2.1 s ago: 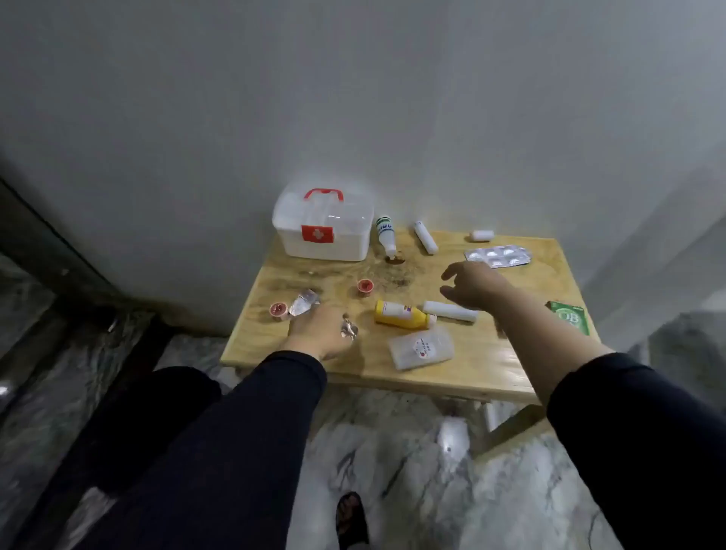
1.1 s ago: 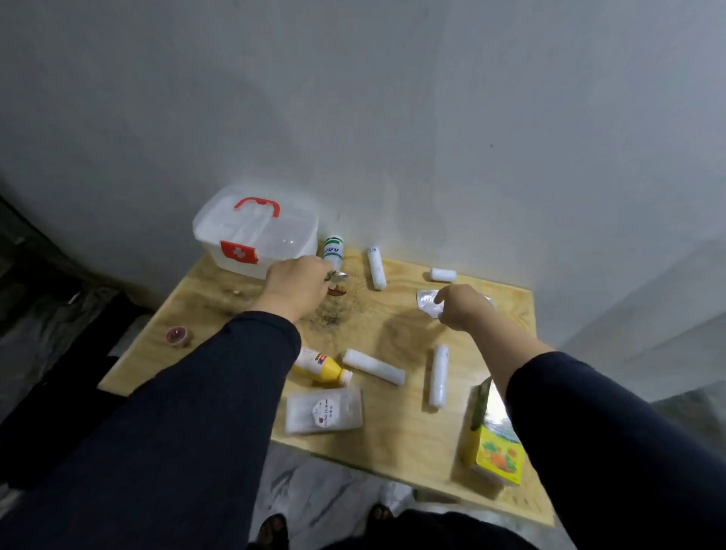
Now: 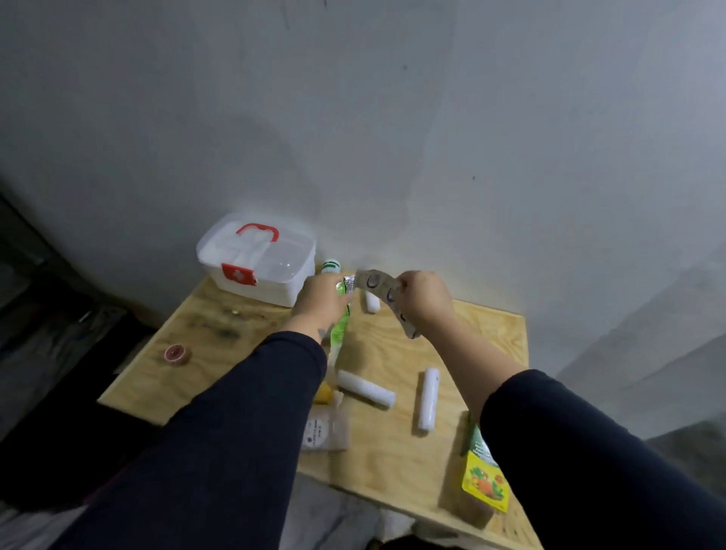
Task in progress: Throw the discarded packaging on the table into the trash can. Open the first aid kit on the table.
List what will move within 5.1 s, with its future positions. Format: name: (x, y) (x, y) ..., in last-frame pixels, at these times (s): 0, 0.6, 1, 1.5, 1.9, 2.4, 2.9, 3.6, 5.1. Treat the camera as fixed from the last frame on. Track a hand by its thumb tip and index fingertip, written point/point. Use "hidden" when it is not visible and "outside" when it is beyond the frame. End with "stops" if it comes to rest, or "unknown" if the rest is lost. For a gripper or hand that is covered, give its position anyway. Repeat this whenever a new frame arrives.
green and silver foil wrapper: (340, 319) outside outside outside outside hidden hidden hidden hidden
silver pill blister pack: (388, 295) (87, 382) outside (11, 395) (18, 417) hidden hidden hidden hidden
white first aid kit with clear lid: (258, 257) (258, 257) (258, 257) (258, 257) (258, 257) (258, 257) (258, 257) (258, 257) (230, 263)
left hand: (352, 288)/(342, 277) outside outside outside outside outside (84, 276)/(108, 258) (221, 261)/(240, 226) (199, 229)/(217, 201)
right hand: (408, 289)/(399, 295) (113, 370)/(114, 381) outside/(0, 404) (24, 375)/(35, 380) (32, 395)/(46, 395) (11, 359)/(29, 348) (101, 266)/(125, 247) (236, 279)/(249, 238) (220, 264)/(224, 245)

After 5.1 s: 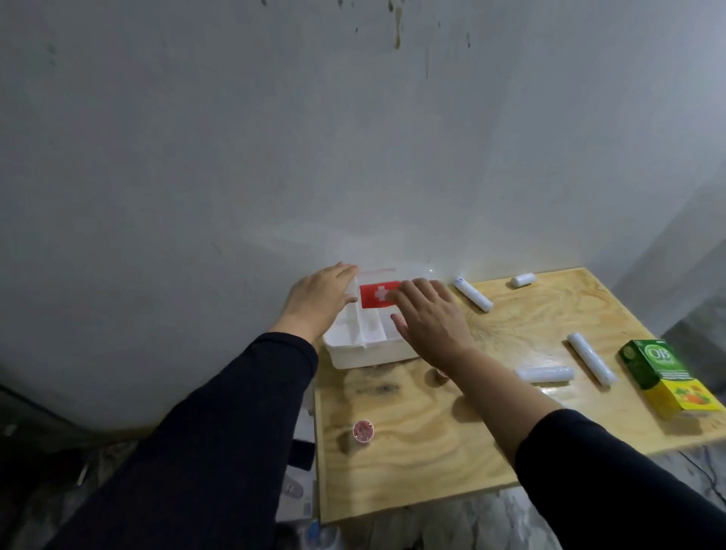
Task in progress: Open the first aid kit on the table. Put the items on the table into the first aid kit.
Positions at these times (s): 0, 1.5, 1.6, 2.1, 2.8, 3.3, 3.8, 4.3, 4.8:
green and yellow medicine box: (669, 378) (669, 378) (669, 378) (674, 377) (643, 321) (487, 277) (400, 303) (386, 318) (397, 328)
left hand: (355, 292)/(356, 259) (534, 356)/(514, 355) (570, 367)/(553, 357) (675, 381)/(649, 369) (627, 347)/(603, 345) (456, 324)/(440, 307) (385, 339)/(350, 307) (382, 340)/(350, 311) (381, 339)/(351, 314)
right hand: (395, 318)/(392, 298) (568, 375)/(581, 364) (612, 396)/(625, 382) (696, 417)/(715, 417) (678, 356)/(682, 328) (516, 295)/(521, 257) (411, 302)/(413, 277) (397, 316)/(390, 299) (437, 319)/(425, 297)

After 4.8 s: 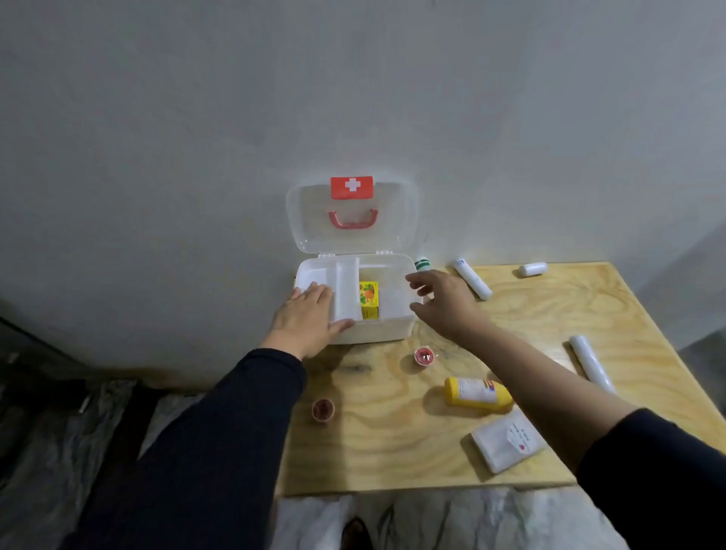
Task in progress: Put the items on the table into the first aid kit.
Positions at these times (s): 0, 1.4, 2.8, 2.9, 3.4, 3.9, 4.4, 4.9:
clear plastic case with label: (510, 439) (477, 353) (369, 287) stops
yellow bottle with white cap: (478, 394) (478, 394) (478, 394) (478, 394) (481, 393) (470, 370) (434, 263) (390, 280)
right hand: (416, 302)/(408, 276) (495, 380)/(491, 329) (403, 287)/(399, 267) (427, 298)/(423, 279) (510, 411)/(499, 384) (497, 371)/(491, 350) (447, 238)/(448, 219) (396, 262)/(388, 248)

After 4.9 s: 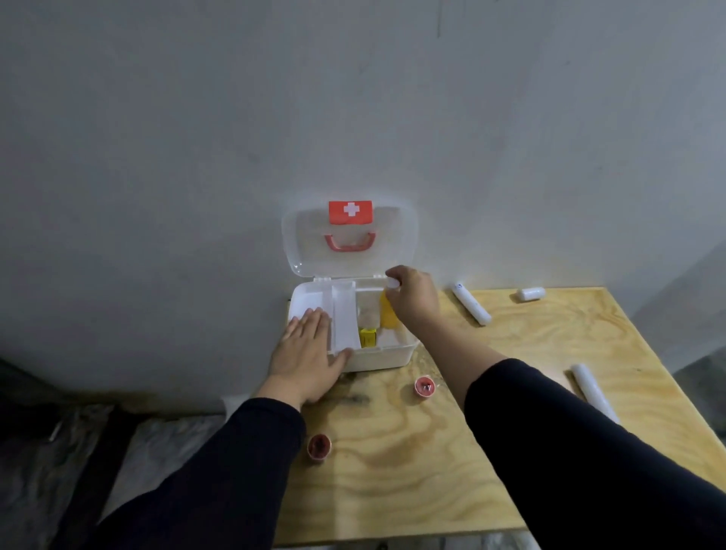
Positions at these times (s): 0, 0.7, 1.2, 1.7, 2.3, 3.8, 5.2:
white bottle with green label: (435, 310) (426, 304) (445, 301) (422, 284) (397, 322) (400, 314) (400, 314)
long white bandage roll: (535, 408) (535, 408) (535, 408) (535, 408) (535, 408) (535, 408) (352, 315)
long white bandage roll: (593, 392) (593, 392) (593, 392) (593, 392) (593, 392) (543, 369) (362, 303)
left hand: (350, 342)/(325, 304) (348, 341)/(325, 302) (349, 342)/(324, 303) (347, 344)/(325, 314) (349, 343)/(326, 305) (507, 390)/(492, 394) (349, 343)/(330, 308)
right hand: (397, 288)/(388, 273) (428, 320)/(441, 314) (456, 293)/(461, 278) (435, 262)/(443, 241) (399, 310)/(398, 289) (558, 387)/(540, 380) (356, 327)/(362, 311)

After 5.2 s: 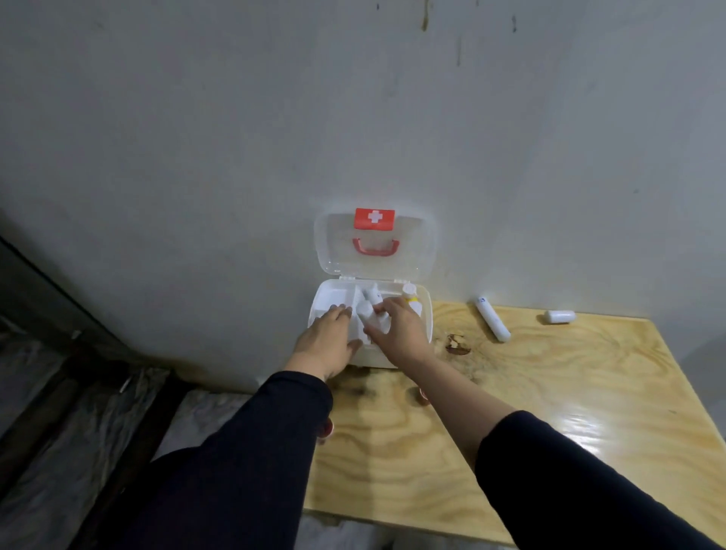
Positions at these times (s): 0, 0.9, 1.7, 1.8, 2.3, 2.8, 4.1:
long white bandage roll: (365, 312) hidden (379, 332) stops
long white bandage roll: (378, 303) hidden (390, 336) stops
long white bandage roll with blue mark: (492, 318) (492, 318) (492, 318) (492, 318) (501, 300) (445, 269) (333, 318)
short white bandage roll: (559, 316) (559, 316) (538, 313) hidden hidden hidden hidden
left hand: (360, 337)/(348, 304) (448, 295)/(452, 286) (482, 313)/(480, 308) (482, 314)/(480, 308) (482, 308)/(478, 306) (397, 279)/(399, 272) (347, 339)/(336, 299)
right hand: (367, 323)/(376, 310) (500, 306)/(493, 293) (545, 321)/(524, 315) (517, 312)/(512, 310) (499, 300)/(515, 313) (447, 273)/(459, 292) (397, 305)/(383, 300)

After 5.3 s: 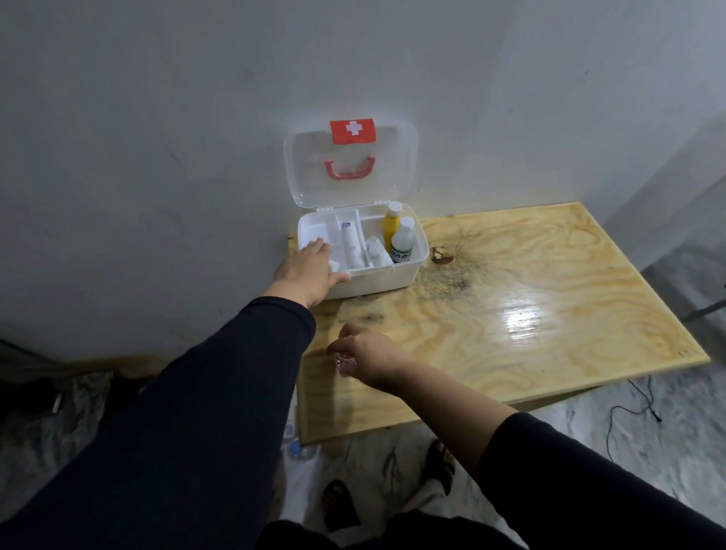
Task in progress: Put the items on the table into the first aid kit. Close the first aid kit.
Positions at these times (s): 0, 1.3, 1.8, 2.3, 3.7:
small red tape roll: hidden (326, 211) (327, 231) (329, 233) hidden
small red tape roll: (343, 362) (311, 226) (311, 226) (311, 226) hidden
left hand: (348, 271)/(326, 241) (338, 267)/(296, 232) (341, 266)/(298, 230) (341, 269)/(300, 228) (355, 254)/(330, 212)
right hand: (340, 364)/(328, 348) (325, 214)/(317, 201) (336, 227)/(329, 231) (345, 166)/(342, 138) (379, 252)/(387, 216)

